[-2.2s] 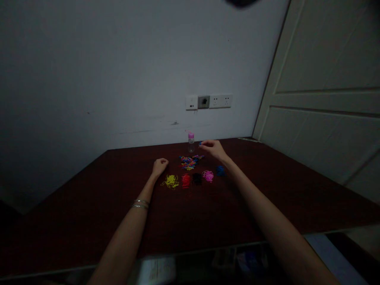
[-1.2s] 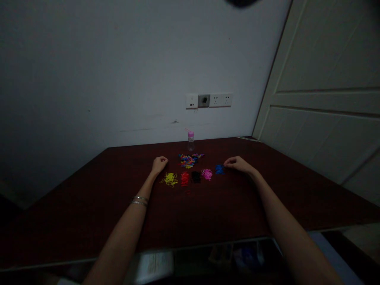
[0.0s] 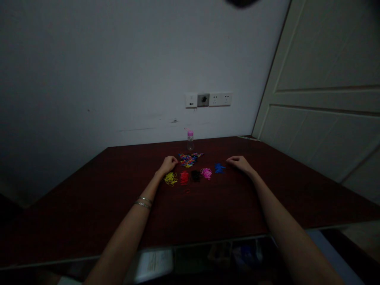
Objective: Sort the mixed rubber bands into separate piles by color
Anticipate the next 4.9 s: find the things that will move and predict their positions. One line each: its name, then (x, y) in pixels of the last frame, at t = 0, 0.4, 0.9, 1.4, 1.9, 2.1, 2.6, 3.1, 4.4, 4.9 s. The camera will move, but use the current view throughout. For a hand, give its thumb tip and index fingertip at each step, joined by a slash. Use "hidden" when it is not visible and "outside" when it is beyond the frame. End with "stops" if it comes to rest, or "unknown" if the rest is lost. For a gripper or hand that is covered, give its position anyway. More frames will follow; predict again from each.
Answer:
red rubber band: (179, 163) (185, 148) (190, 168) (185, 184) hidden hidden hidden hidden hidden hidden
left hand: (177, 162)/(178, 163) (186, 148)/(185, 148) (190, 167)/(190, 167) (184, 186)/(186, 185) (175, 159)/(175, 162) (165, 156)/(166, 159) stops
right hand: (228, 161)/(227, 163) (227, 161)/(226, 162) (227, 161)/(226, 163) (227, 162)/(226, 163) (227, 161)/(226, 163) (227, 162)/(225, 163) (223, 160)/(221, 160) (206, 156)/(205, 155) stops

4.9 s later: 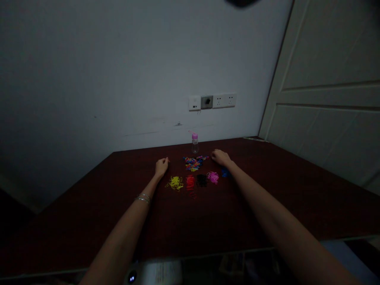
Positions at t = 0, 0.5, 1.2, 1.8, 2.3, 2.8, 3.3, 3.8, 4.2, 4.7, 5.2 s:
pink rubber band: (211, 157) (212, 144) (204, 161) (208, 181) hidden hidden hidden hidden hidden hidden hidden
blue rubber band: hidden hidden hidden hidden hidden hidden hidden (184, 158) (183, 157) (183, 154) (182, 138)
left hand: (168, 158)/(170, 162) (168, 158)/(170, 163) (168, 159)/(170, 163) (168, 159)/(170, 164) (169, 160)/(171, 164) (170, 160)/(171, 162) (180, 159)/(179, 159) (183, 159)/(184, 159) (182, 158)/(183, 159) (182, 153)/(183, 153) (181, 141)/(182, 141)
right hand: (213, 157)/(212, 158) (212, 145)/(211, 145) (206, 162)/(206, 163) (208, 182)/(207, 183) (227, 160)/(226, 158) (235, 163)/(231, 159) (236, 165)/(232, 162) stops

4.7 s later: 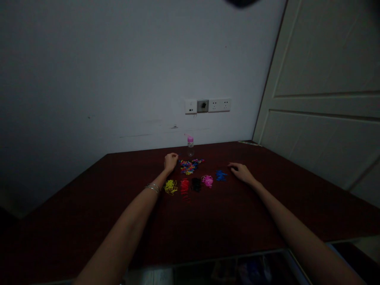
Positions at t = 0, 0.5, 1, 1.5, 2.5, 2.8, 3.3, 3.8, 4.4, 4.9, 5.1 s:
blue rubber band: (178, 157) (177, 141) (192, 148) (219, 174) hidden hidden hidden hidden hidden hidden hidden
yellow rubber band: hidden hidden hidden hidden hidden hidden hidden hidden (188, 170) (194, 155) (192, 157)
left hand: (177, 156)/(178, 156) (176, 144)/(177, 144) (192, 149)/(193, 150) (217, 173)/(218, 174) (175, 158)/(174, 164) (165, 160)/(165, 166) (166, 162)/(166, 166) stops
right hand: (232, 169)/(228, 166) (232, 169)/(227, 167) (232, 169)/(227, 167) (232, 169)/(227, 166) (232, 169)/(227, 167) (232, 169)/(227, 167) (220, 167)/(218, 166) (191, 172)/(190, 171) (190, 171)/(190, 171) (195, 158)/(195, 158) (194, 160)/(194, 160)

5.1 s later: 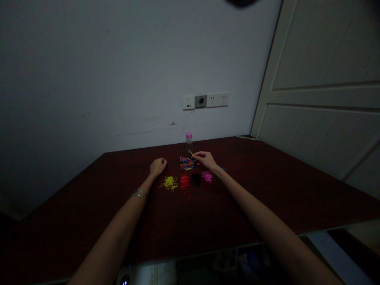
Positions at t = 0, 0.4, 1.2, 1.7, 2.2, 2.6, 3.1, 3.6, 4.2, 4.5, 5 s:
yellow rubber band: (191, 154) (188, 160) (191, 161) (192, 158) (198, 127) (193, 128) (191, 142) (166, 182) hidden hidden hidden
left hand: (166, 160)/(165, 164) (166, 160)/(165, 164) (190, 160)/(188, 164) (189, 157)/(189, 159) (195, 128)/(197, 130) (193, 131)/(197, 133) (191, 145)/(191, 148) (166, 182)/(165, 182) (172, 174)/(168, 178) (174, 163)/(171, 169) (165, 155)/(165, 159)
right hand: (193, 156)/(193, 156) (190, 164)/(189, 163) (192, 163)/(191, 163) (193, 163)/(192, 162) (199, 158)/(198, 157) (199, 158)/(198, 157) (199, 159)/(199, 158) (200, 161)/(198, 160) (193, 168)/(191, 166) stops

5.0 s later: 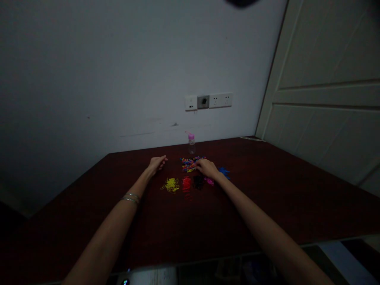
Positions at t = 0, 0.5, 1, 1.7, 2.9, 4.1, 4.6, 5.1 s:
yellow rubber band: hidden (191, 166) (194, 156) (173, 184) hidden hidden hidden hidden
pink rubber band: hidden hidden hidden hidden hidden (185, 168) (184, 162) (186, 157)
left hand: (167, 156)/(167, 161) (165, 156)/(166, 160) (165, 158)/(166, 162) (165, 158)/(166, 163) (185, 167)/(184, 168) (185, 170)/(183, 171) (185, 164)/(183, 164) (185, 158)/(185, 159)
right hand: (197, 167)/(195, 167) (196, 164)/(195, 165) (196, 157)/(196, 158) (175, 185)/(175, 186) (210, 163)/(207, 162) (212, 164)/(209, 164) stops

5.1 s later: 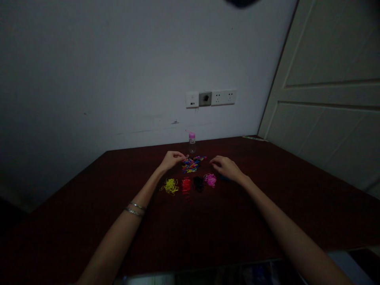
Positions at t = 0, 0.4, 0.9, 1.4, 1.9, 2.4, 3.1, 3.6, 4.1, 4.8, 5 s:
pink rubber band: (186, 158) (203, 168) (209, 176) hidden hidden hidden hidden hidden hidden hidden hidden
red rubber band: hidden hidden hidden hidden (206, 157) (206, 158) (199, 154) (194, 159) (195, 158) (196, 160) (192, 167)
left hand: (185, 158)/(185, 159) (200, 169)/(200, 171) (207, 175)/(208, 174) (171, 158)/(171, 160) (168, 159)/(168, 160) (168, 159)/(168, 160) (169, 159)/(169, 160) (184, 161)/(185, 153) (186, 163)/(185, 164) (176, 162)/(176, 164) (176, 162)/(176, 165)
right hand: (214, 165)/(210, 165) (216, 163)/(212, 163) (217, 163)/(213, 163) (216, 157)/(212, 156) (208, 159)/(208, 158) (209, 158)/(208, 159) (204, 153)/(203, 154) (197, 159)/(196, 160) (197, 159)/(197, 159) (197, 161)/(197, 162) (194, 168)/(194, 170)

